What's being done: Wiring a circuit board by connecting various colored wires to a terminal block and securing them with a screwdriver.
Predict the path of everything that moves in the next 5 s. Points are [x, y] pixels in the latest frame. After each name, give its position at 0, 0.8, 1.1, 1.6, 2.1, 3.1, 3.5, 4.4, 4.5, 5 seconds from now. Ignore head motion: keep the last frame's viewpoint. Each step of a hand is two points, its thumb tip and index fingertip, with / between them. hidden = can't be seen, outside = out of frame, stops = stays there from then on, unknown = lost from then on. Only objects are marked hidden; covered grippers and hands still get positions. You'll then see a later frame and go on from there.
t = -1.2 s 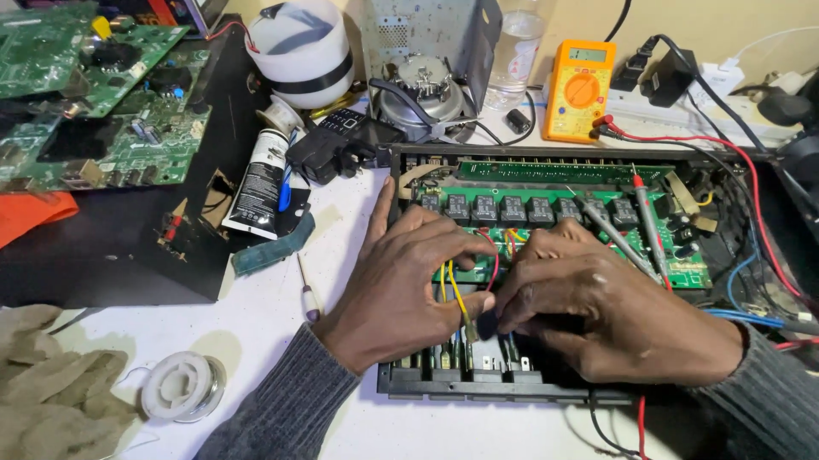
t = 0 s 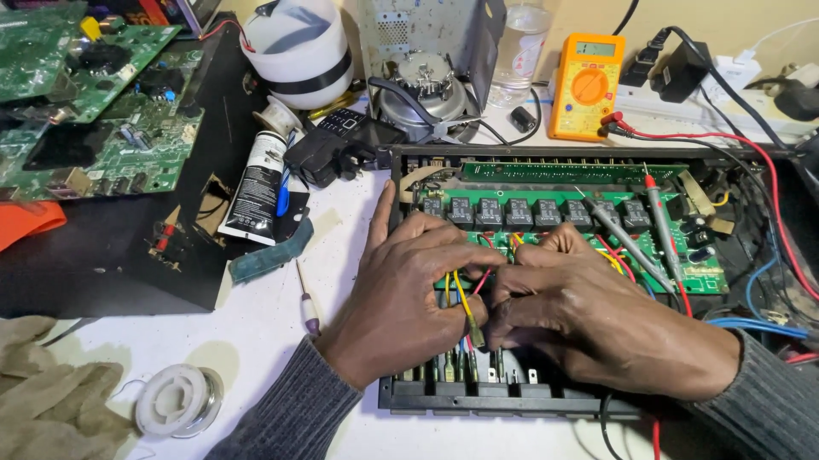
yellow wire with spade connector: [462, 300] [456, 292] [460, 277] [476, 290] [478, 292] [494, 285] [483, 285] [485, 318] stops
blue wire with spade connector: [496, 348] [504, 337] stops
red wire with spade connector: hidden hidden [554, 325] [554, 325] [554, 325] [554, 325] [554, 325] [554, 325] [547, 314] [535, 303]
second yellow wire with spade connector: [517, 240] [517, 240] [517, 240] [517, 240] [517, 240] [517, 240] [517, 240] [570, 278] [526, 247] [559, 246]
left hand: [474, 300]/[504, 269] [482, 294]/[505, 266] [463, 278]/[491, 245] [483, 272]/[499, 257] [469, 288]/[506, 247] [475, 314]/[477, 275] [443, 289]/[460, 283] [519, 328]/[524, 304] [521, 327]/[511, 303] [512, 305]/[524, 224]
right hand: [516, 329]/[495, 350] [496, 342]/[491, 362] [520, 304]/[506, 310] [530, 300]/[508, 290] [521, 328]/[472, 334] [536, 329]/[490, 346] [527, 340]/[484, 360] [572, 266]/[536, 273] [574, 277]/[531, 286] [568, 264]/[562, 235]

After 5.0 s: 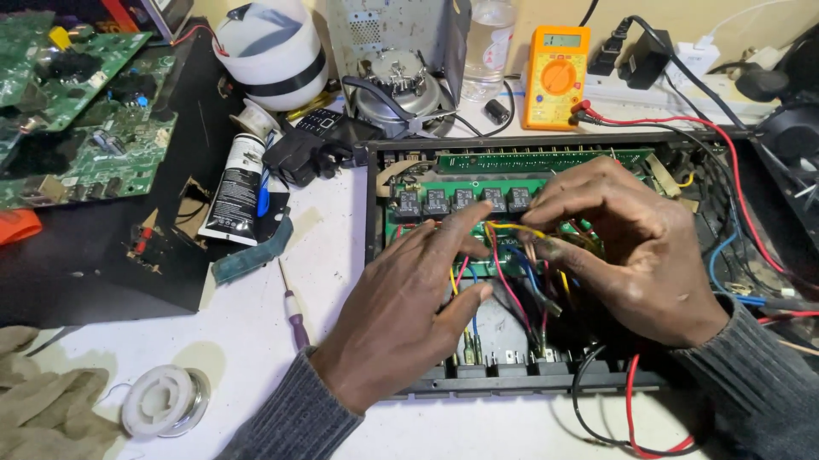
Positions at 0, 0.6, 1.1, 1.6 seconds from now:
red wire with spade connector: [507, 287] [502, 272] [496, 277] [481, 267]
second yellow wire with spade connector: [527, 231] [495, 292] [496, 270] [498, 247]
left hand: [486, 291]/[493, 212] [486, 286]/[494, 272] [479, 280]/[495, 221] [463, 255]/[474, 255]
right hand: [536, 248]/[529, 221] [495, 297]/[510, 283] [513, 274]/[485, 282] [524, 269]/[509, 284]

